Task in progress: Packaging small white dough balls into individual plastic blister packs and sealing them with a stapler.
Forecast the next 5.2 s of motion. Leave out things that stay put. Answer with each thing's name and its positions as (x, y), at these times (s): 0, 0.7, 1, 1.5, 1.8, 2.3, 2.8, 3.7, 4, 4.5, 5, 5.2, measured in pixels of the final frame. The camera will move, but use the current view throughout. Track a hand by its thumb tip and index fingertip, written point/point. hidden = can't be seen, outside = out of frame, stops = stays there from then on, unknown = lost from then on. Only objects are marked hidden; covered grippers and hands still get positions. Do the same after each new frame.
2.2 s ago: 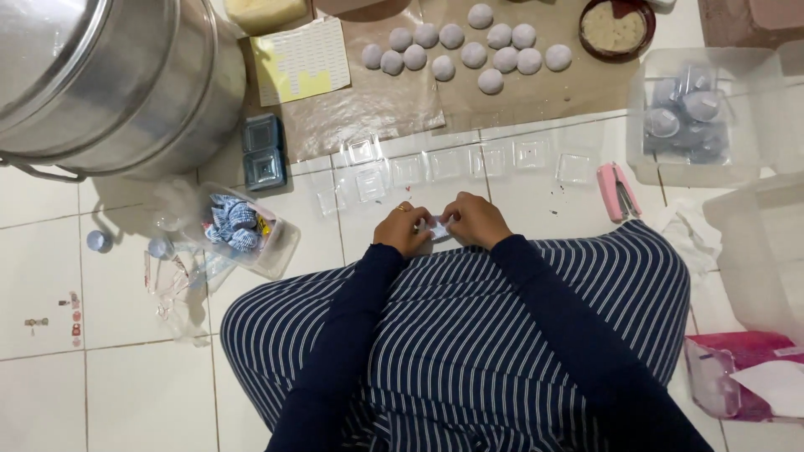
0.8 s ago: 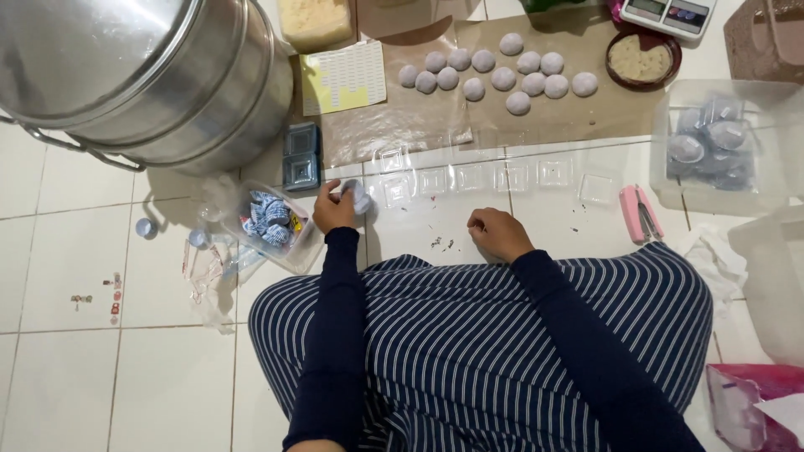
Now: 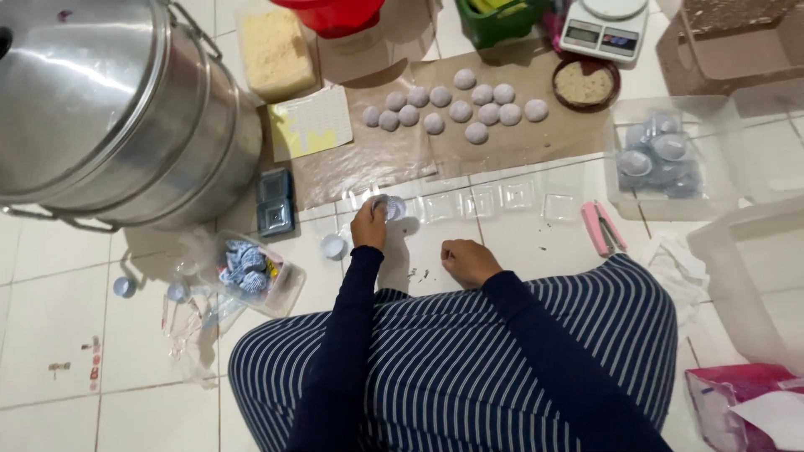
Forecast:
stack of pale blue paper cups: (391, 207) (430, 204) (452, 194) (467, 199) (485, 191) (517, 190) (371, 208) (297, 215) (290, 218) (296, 210) (274, 209) (273, 210)
white dough ball: (476, 132) (476, 132) (476, 132) (476, 132) (476, 132) (476, 132) (476, 132) (430, 170) (375, 208) (362, 227) stops
pale blue paper cup: hidden hidden hidden hidden (512, 193) (542, 196) (562, 209) stops
left hand: (380, 206)/(379, 196) (424, 197)/(428, 192) (446, 197)/(451, 186) (457, 202)/(452, 192) (478, 182)/(485, 173) (512, 180)/(516, 177) (366, 202)/(366, 193) (293, 213)/(300, 209) (288, 216)/(295, 211) (290, 209)/(298, 204) (271, 214)/(269, 207) (275, 217)/(258, 211)
right hand: (445, 261)/(445, 262) (450, 245)/(451, 248) (455, 194)/(464, 191) (479, 181)/(485, 185) (522, 183)/(522, 186) (555, 188)/(555, 189) (503, 181)/(503, 175) (427, 178)/(432, 160) (370, 213)/(369, 203) (368, 220)/(363, 217) (372, 208)/(368, 204) (386, 184)/(383, 178)

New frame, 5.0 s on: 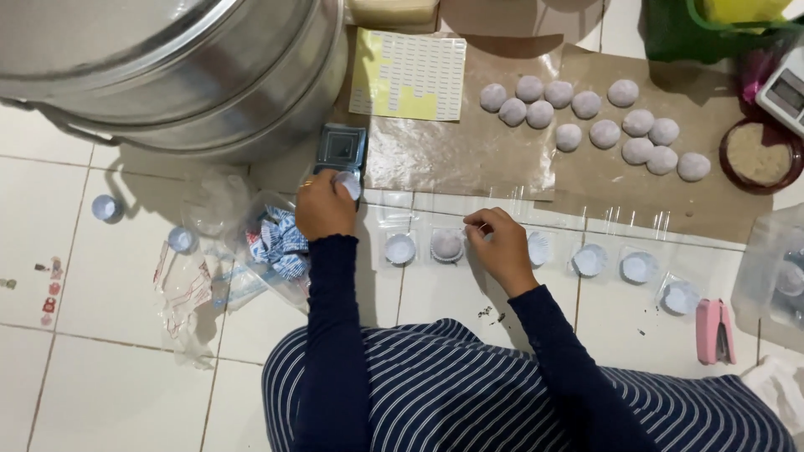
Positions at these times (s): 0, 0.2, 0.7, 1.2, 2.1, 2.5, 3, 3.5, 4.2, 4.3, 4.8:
white dough ball: (513, 112) (513, 112) (507, 117) (417, 239) (395, 244) stops
white dough ball: (568, 137) (568, 137) (568, 137) (568, 137) (568, 137) (563, 138) (563, 213) (491, 240) (484, 243) stops
white dough ball: (539, 114) (539, 114) (539, 114) (539, 114) (539, 114) (539, 114) (539, 114) (539, 114) (539, 114) (536, 115) (561, 201)
left hand: (336, 189)/(336, 179) (336, 190)/(316, 175) (361, 162)/(350, 145) (358, 159)/(351, 145) (355, 157)/(349, 140) (375, 155)/(370, 139) (383, 160)/(381, 143) (414, 165)/(414, 148) (408, 162)/(407, 144) (407, 163)/(406, 145) (418, 164)/(417, 147)
right hand: (471, 229)/(467, 221) (493, 203)/(491, 193) (503, 128)/(514, 108) (411, 226)/(408, 222) (452, 206)/(448, 201) (561, 153)/(563, 126) (558, 206)/(548, 196) (483, 244)/(493, 231) (541, 155)/(548, 143) (533, 138)/(548, 109) (564, 199)/(561, 192)

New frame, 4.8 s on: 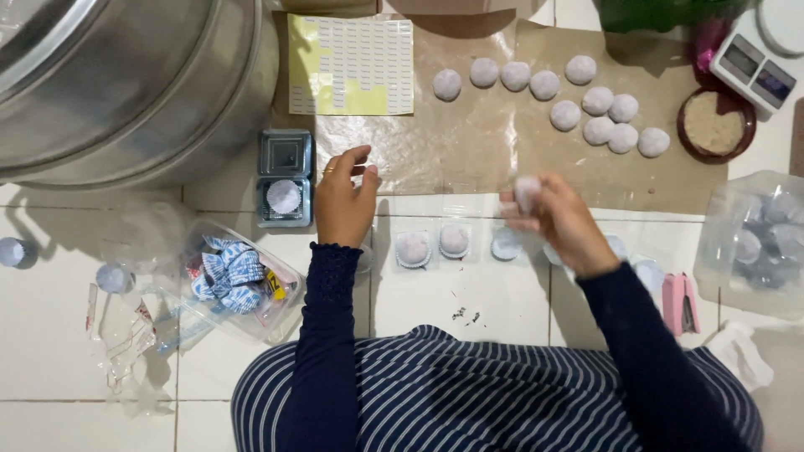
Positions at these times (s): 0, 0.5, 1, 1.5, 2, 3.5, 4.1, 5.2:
white dough ball: (528, 193) (510, 243) (504, 249) stops
white dough ball: (598, 129) (598, 129) (598, 129) (598, 135) (572, 248) (555, 250) stops
white dough ball: (623, 138) (623, 138) (623, 138) (623, 138) (623, 138) (681, 200) (631, 256) (628, 263)
left hand: (371, 170)/(368, 150) (472, 229)/(474, 206) (464, 218)/(464, 193) (457, 212)/(460, 187) (455, 216)/(457, 192) (454, 213)/(461, 189) (450, 214)/(455, 191) (446, 207)/(453, 183)
right hand: (531, 191)/(527, 183) (498, 247)/(506, 228) (551, 204)/(553, 193) (592, 141)/(606, 132) (573, 237)/(569, 229) (649, 204)/(653, 194) (608, 255)/(611, 242) (608, 144)/(624, 153)

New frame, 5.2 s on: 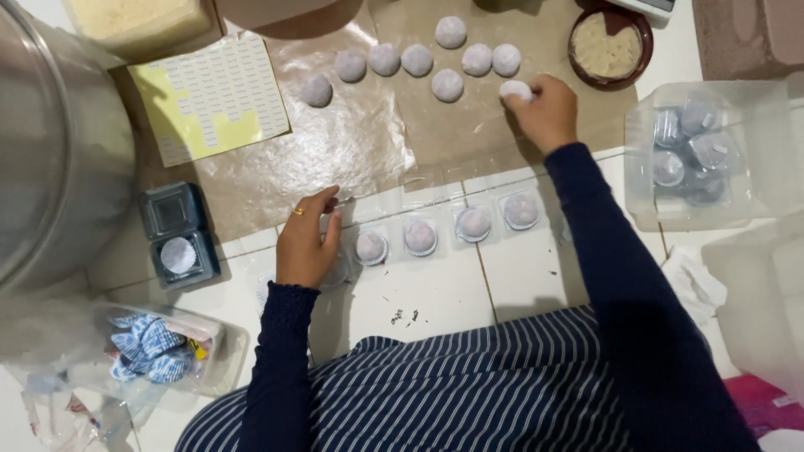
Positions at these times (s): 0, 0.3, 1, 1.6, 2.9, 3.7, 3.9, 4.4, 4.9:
pink stapler: hidden hidden hidden (606, 233) (626, 256) (633, 207) (625, 202) (701, 225) (718, 223)
white dough ball: (515, 93) (607, 202) (591, 259) (612, 269) (612, 269) (619, 282) (627, 291) (612, 275) hidden
clear plastic blister pack: (575, 239) (575, 239) (575, 239) (575, 239) (575, 239) (579, 261) (587, 270) (581, 259) hidden
pale blue paper cup: (574, 240) (574, 240) (574, 240) (574, 240) (574, 240) (577, 262) (585, 271) (579, 262) hidden
left hand: (335, 215)/(336, 189) (337, 216)/(338, 190) (337, 254)/(337, 231) (413, 213)/(419, 194) (458, 213)/(438, 189) (583, 257)/(565, 234) (595, 268)/(574, 244) (581, 253)/(565, 229) (583, 208)/(585, 185)
right hand: (504, 97)/(523, 102) (588, 196)/(592, 166) (570, 218)/(563, 212) (610, 251)/(614, 240) (628, 220)/(595, 233) (630, 188)/(604, 179) (618, 186)/(594, 184) (721, 200)/(661, 196) (753, 198)/(679, 192)

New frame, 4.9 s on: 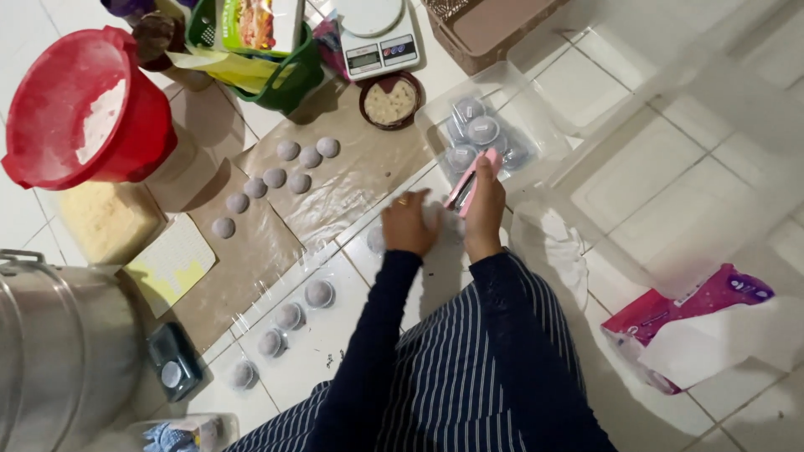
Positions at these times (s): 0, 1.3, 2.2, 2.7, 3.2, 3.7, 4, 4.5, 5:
pink stapler: (472, 183) (459, 186) (437, 182) (449, 183) (335, 268) (170, 419) outside outside outside
white dough ball: hidden (408, 230) (419, 247) (419, 241) stops
clear plastic blister pack: hidden (408, 230) (419, 248) (422, 242) stops
pale blue paper cup: hidden (408, 232) (419, 249) (420, 243) stops
bunch of blue patterned paper cups: (168, 438) (168, 438) (168, 438) (168, 438) (168, 438) (168, 438) (168, 438) (168, 438) outside
left hand: (436, 210)/(428, 193) (413, 233)/(399, 211) (430, 242)/(419, 226) (427, 236)/(416, 226) (303, 249)/(332, 238) (156, 404)/(184, 380) outside/(125, 425) outside outside
right hand: (476, 157)/(466, 170) (465, 163)/(454, 181) (429, 174)/(428, 189) (446, 164)/(442, 182) (324, 261)/(330, 260) outside outside (90, 431)/(112, 431) (173, 434)/(133, 429)

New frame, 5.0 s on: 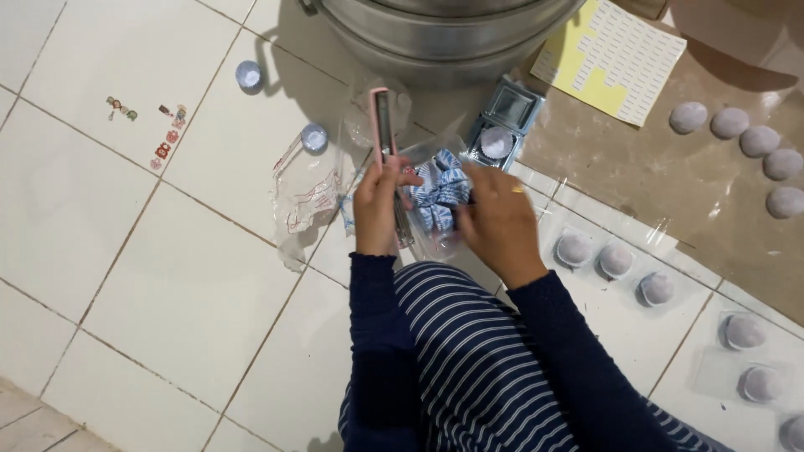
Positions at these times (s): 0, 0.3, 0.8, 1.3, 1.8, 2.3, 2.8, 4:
pink stapler: (388, 161) (384, 161) (390, 157) (388, 155) (391, 154) (390, 155) (392, 156) (552, 208)
bunch of blue patterned paper cups: (441, 191) (442, 197) (454, 204) stops
left hand: (392, 155)/(408, 160) (391, 157)/(401, 166) (393, 158)/(404, 167) (392, 154)/(403, 164) (396, 155)/(406, 162) (395, 156)/(405, 164) (397, 155)/(405, 164) (563, 202)/(568, 200)
right hand: (463, 207)/(464, 164) (419, 212)/(425, 187) (413, 198)/(410, 181) (420, 193)/(420, 188) (424, 186)/(419, 175) (425, 176)/(430, 174) (422, 177)/(422, 176) (558, 292)/(551, 280)

